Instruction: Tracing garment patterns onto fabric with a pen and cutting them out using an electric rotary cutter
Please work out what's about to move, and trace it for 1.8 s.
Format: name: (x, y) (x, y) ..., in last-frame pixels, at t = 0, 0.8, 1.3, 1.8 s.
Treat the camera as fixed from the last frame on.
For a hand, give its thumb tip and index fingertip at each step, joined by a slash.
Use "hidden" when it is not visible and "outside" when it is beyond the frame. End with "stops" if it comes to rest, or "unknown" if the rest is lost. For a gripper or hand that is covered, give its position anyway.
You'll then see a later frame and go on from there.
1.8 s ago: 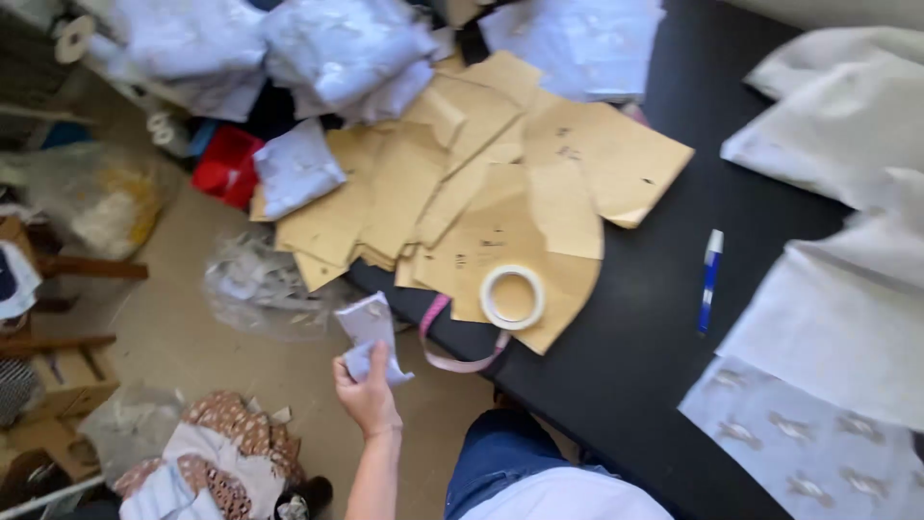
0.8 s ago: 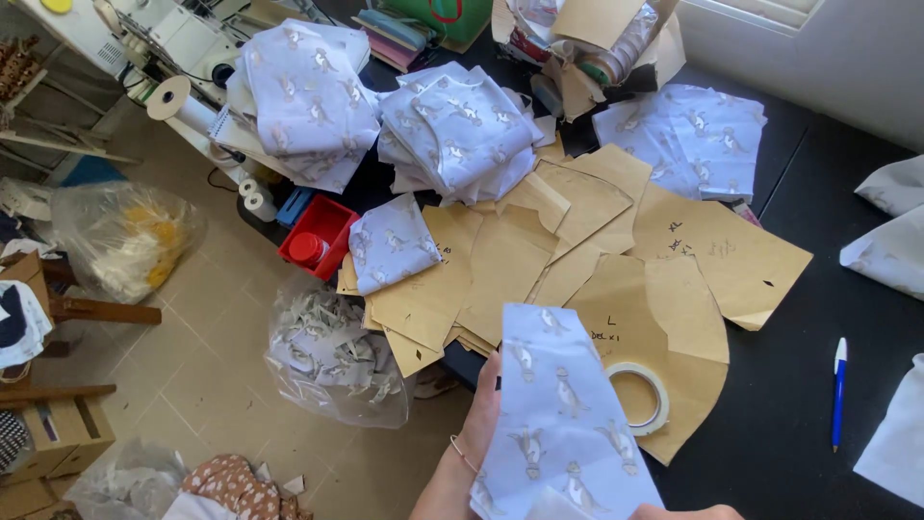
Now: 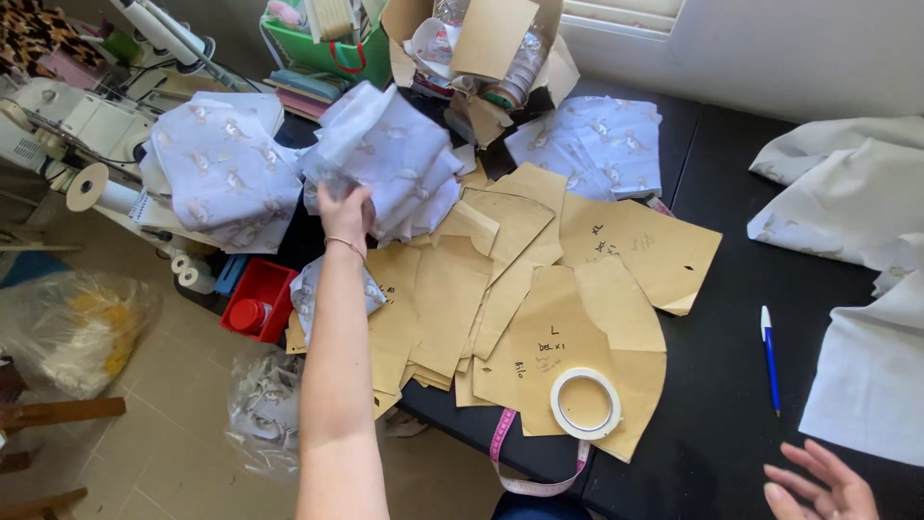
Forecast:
cut piece of printed fabric: (368, 142) (573, 195) hidden hidden
green electric rotary cutter: hidden outside outside (852, 518)
left hand: (369, 190)/(343, 173) (816, 480)/(832, 460) (857, 454)/(864, 443) (886, 391)/(829, 348)
right hand: (766, 492)/(803, 445) outside outside outside/(922, 509)

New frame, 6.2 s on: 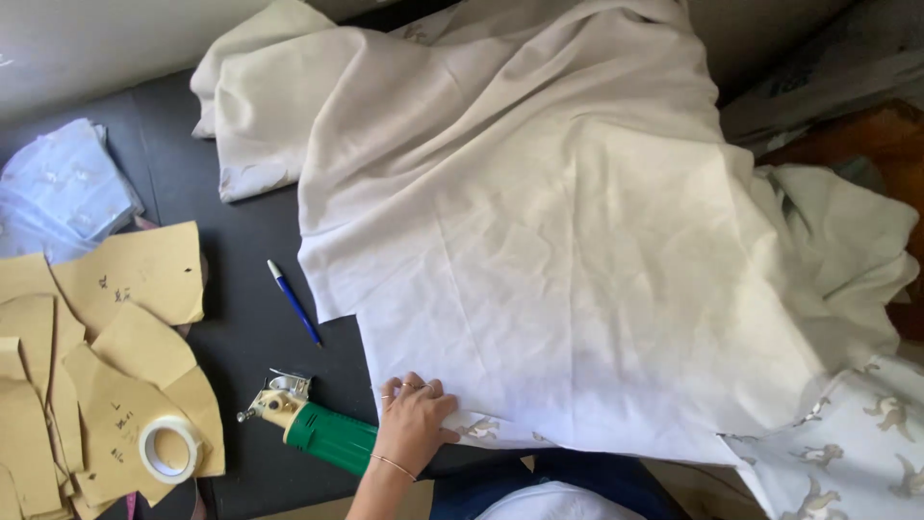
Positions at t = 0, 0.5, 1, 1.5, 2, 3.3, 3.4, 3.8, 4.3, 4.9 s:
large white-backed printed fabric: (556, 253) (499, 182) (498, 178) (466, 188) (474, 180) stops
blue pen with white cap: (294, 302) (294, 302) (294, 302) (294, 302) (295, 298) (209, 409) (266, 385) (399, 382) (502, 416) (551, 357)
long brown paper pattern piece: hidden hidden hidden hidden hidden (92, 436) (164, 427) (258, 365) (460, 340) (455, 322)
left hand: (454, 434)/(448, 407) (360, 301)/(345, 303) (395, 320)/(382, 285) (428, 377)/(392, 346) (136, 486)/(142, 476) (48, 483)/(29, 487) (106, 477)/(95, 474) (217, 454)/(210, 442) (284, 389)/(333, 363) (379, 342)/(345, 311)

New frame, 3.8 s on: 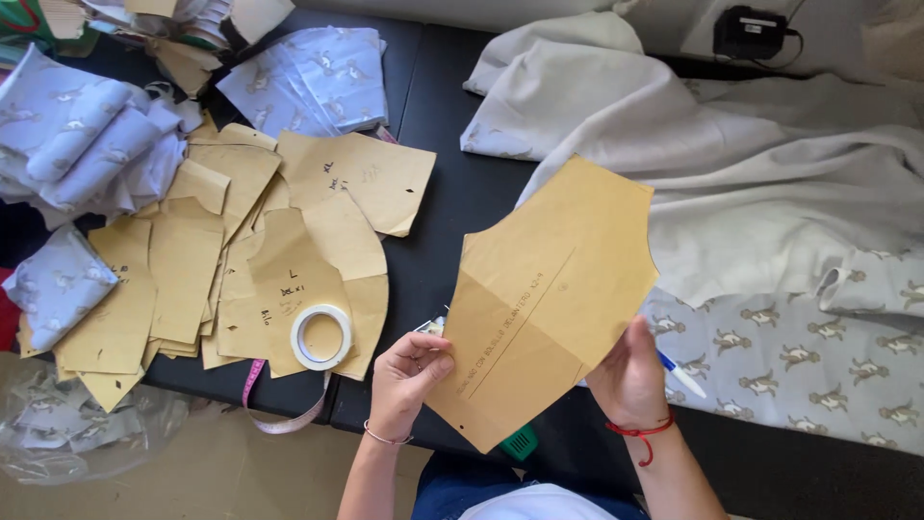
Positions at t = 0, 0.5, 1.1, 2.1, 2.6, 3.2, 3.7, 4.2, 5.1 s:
blue pen with white cap: (676, 371) (763, 442) (729, 415) (794, 394) (819, 391) (567, 297) (607, 280) (687, 284) (844, 379)
long brown paper pattern piece: (541, 300) (778, 358) (653, 344) stops
left hand: (452, 361)/(447, 348) (546, 332)/(565, 329) (566, 330)/(550, 290) (629, 387)/(616, 327) (591, 381)/(603, 330) (603, 380)/(601, 338) (604, 382)/(604, 329) (603, 384)/(606, 331) (670, 374)/(671, 343)
right hand: (633, 318)/(587, 289) (755, 428)/(743, 375) (688, 400)/(718, 371) (768, 377)/(797, 369) (814, 361)/(790, 337) (548, 310)/(547, 305) (580, 282)/(581, 275) (652, 281)/(656, 278) (814, 360)/(816, 356)

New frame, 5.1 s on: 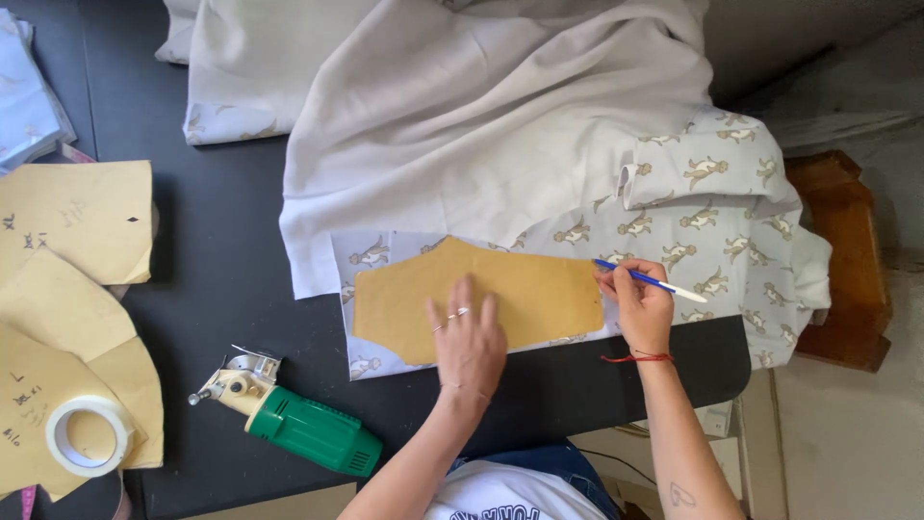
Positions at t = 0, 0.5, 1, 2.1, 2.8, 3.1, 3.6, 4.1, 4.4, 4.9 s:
blue pen with white cap: (650, 280) (641, 378) (512, 341) (578, 308) (339, 327) (293, 321) (594, 263) outside outside outside
long brown paper pattern piece: (474, 300) (474, 300) (474, 300) (474, 300) (474, 300) (474, 300) (487, 305) (545, 453) outside outside
left hand: (501, 329)/(490, 298) (581, 325)/(590, 289) (425, 344)/(428, 338) (437, 358)/(430, 332) (477, 380)/(452, 330) (471, 378)/(452, 329) (471, 403)/(469, 351) (413, 460)/(456, 390) outside/(559, 514) outside
right hand: (619, 272)/(622, 267) (616, 342)/(617, 338) (486, 350)/(480, 340) (548, 320)/(544, 317) (348, 352)/(361, 345) (300, 333)/(314, 327) (567, 297)/(591, 278) outside outside outside

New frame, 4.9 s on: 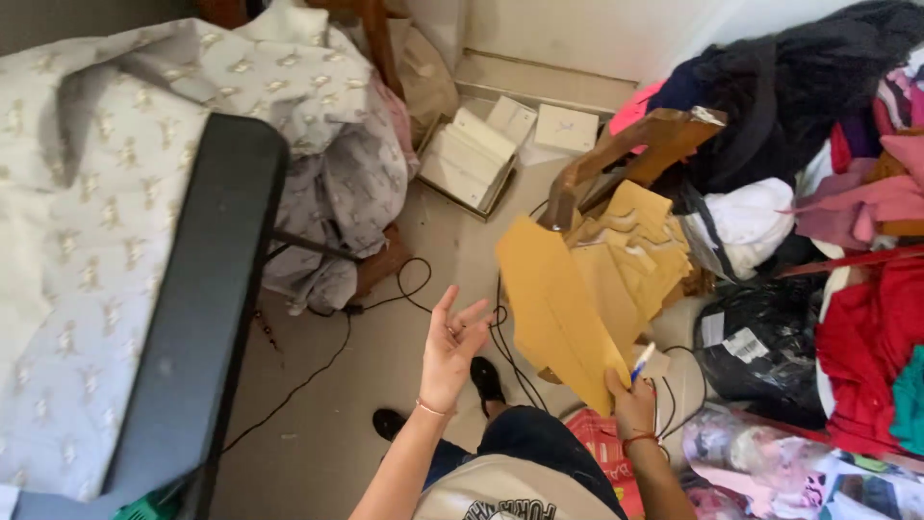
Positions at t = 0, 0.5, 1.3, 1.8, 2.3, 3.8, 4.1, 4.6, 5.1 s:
green electric rotary cutter: (144, 507) (144, 507) (144, 507) outside (266, 246) (149, 196) (153, 149) (133, 175) (100, 228)
blue pen with white cap: (640, 364) (664, 385) outside outside outside stops
long brown paper pattern piece: (560, 311) (610, 329) hidden hidden hidden hidden hidden hidden hidden
left hand: (477, 325)/(451, 288) (459, 339)/(443, 315) outside outside outside (126, 322)/(89, 310) (97, 358)/(80, 347) stops
right hand: (607, 370)/(613, 368) (636, 382)/(651, 377) outside outside (186, 290)/(192, 271) (70, 266)/(90, 236) (98, 184)/(95, 183) (72, 210)/(62, 209) (45, 275)/(30, 261)

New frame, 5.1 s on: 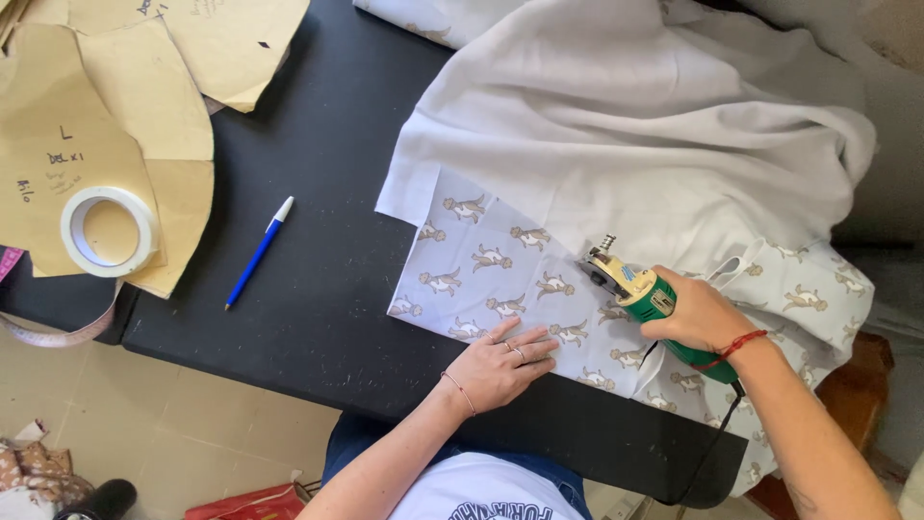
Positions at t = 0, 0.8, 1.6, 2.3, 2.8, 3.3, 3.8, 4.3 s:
green electric rotary cutter: (653, 302) (607, 224) (552, 222) (448, 202) (408, 193) (416, 204) (450, 213) (528, 263)
left hand: (536, 372)/(552, 364) (456, 326)/(462, 324) (435, 312)/(440, 314) (426, 307)/(429, 314) (421, 310)/(426, 314) (371, 193)/(370, 209) (356, 198)/(356, 207) (362, 201)/(356, 210)
right hand: (638, 337)/(647, 284) (633, 262)/(615, 227) (573, 263)/(550, 210) (466, 247)/(470, 203) (429, 238)/(435, 197) (436, 247)/(439, 196) (470, 258)/(470, 206) (532, 309)/(534, 253)

